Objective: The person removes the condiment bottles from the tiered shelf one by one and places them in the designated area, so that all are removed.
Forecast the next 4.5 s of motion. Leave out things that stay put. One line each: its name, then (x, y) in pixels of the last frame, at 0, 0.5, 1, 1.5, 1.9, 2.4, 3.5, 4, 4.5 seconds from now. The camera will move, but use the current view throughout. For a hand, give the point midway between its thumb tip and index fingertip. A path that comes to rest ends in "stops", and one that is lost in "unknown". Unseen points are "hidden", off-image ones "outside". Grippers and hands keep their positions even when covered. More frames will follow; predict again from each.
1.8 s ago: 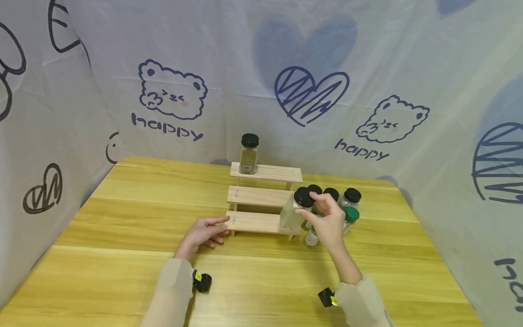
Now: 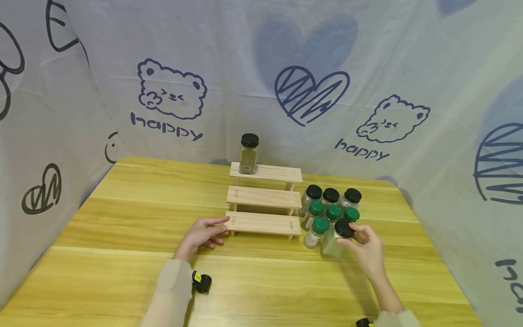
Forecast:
right hand: (338, 230) (334, 228) (333, 227) (334, 225) (342, 225) (344, 230) (297, 227) (283, 210) (277, 186)

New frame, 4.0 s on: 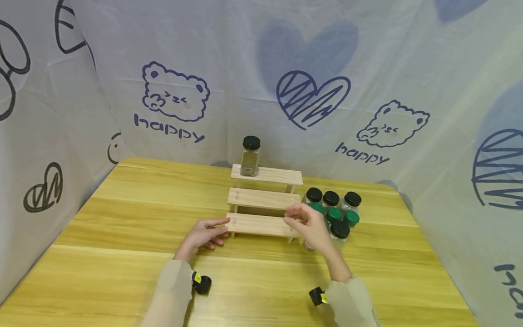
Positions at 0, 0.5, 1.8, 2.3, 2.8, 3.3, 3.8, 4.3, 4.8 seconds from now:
black-capped bottle of brown spice: (250, 156) (250, 156) (250, 156) (250, 157) (250, 160) (254, 160) (264, 162) (270, 174) (276, 189)
right hand: (283, 212) (278, 188) (253, 147) (249, 151) (249, 153) (253, 152) (265, 156) (271, 166) (278, 181)

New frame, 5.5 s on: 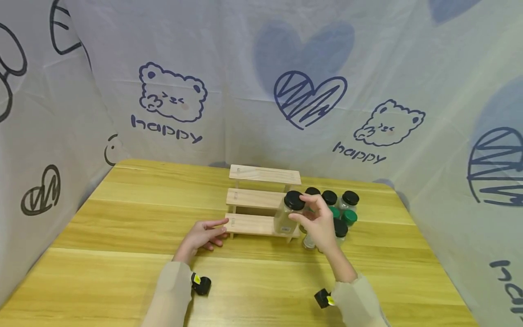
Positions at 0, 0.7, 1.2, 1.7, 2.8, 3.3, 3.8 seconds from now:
black-capped bottle of brown spice: (288, 213) (310, 232) (327, 245) (346, 252) (353, 242) stops
right hand: (292, 205) (315, 225) (331, 238) (351, 245) (355, 232) (350, 230) (347, 231)

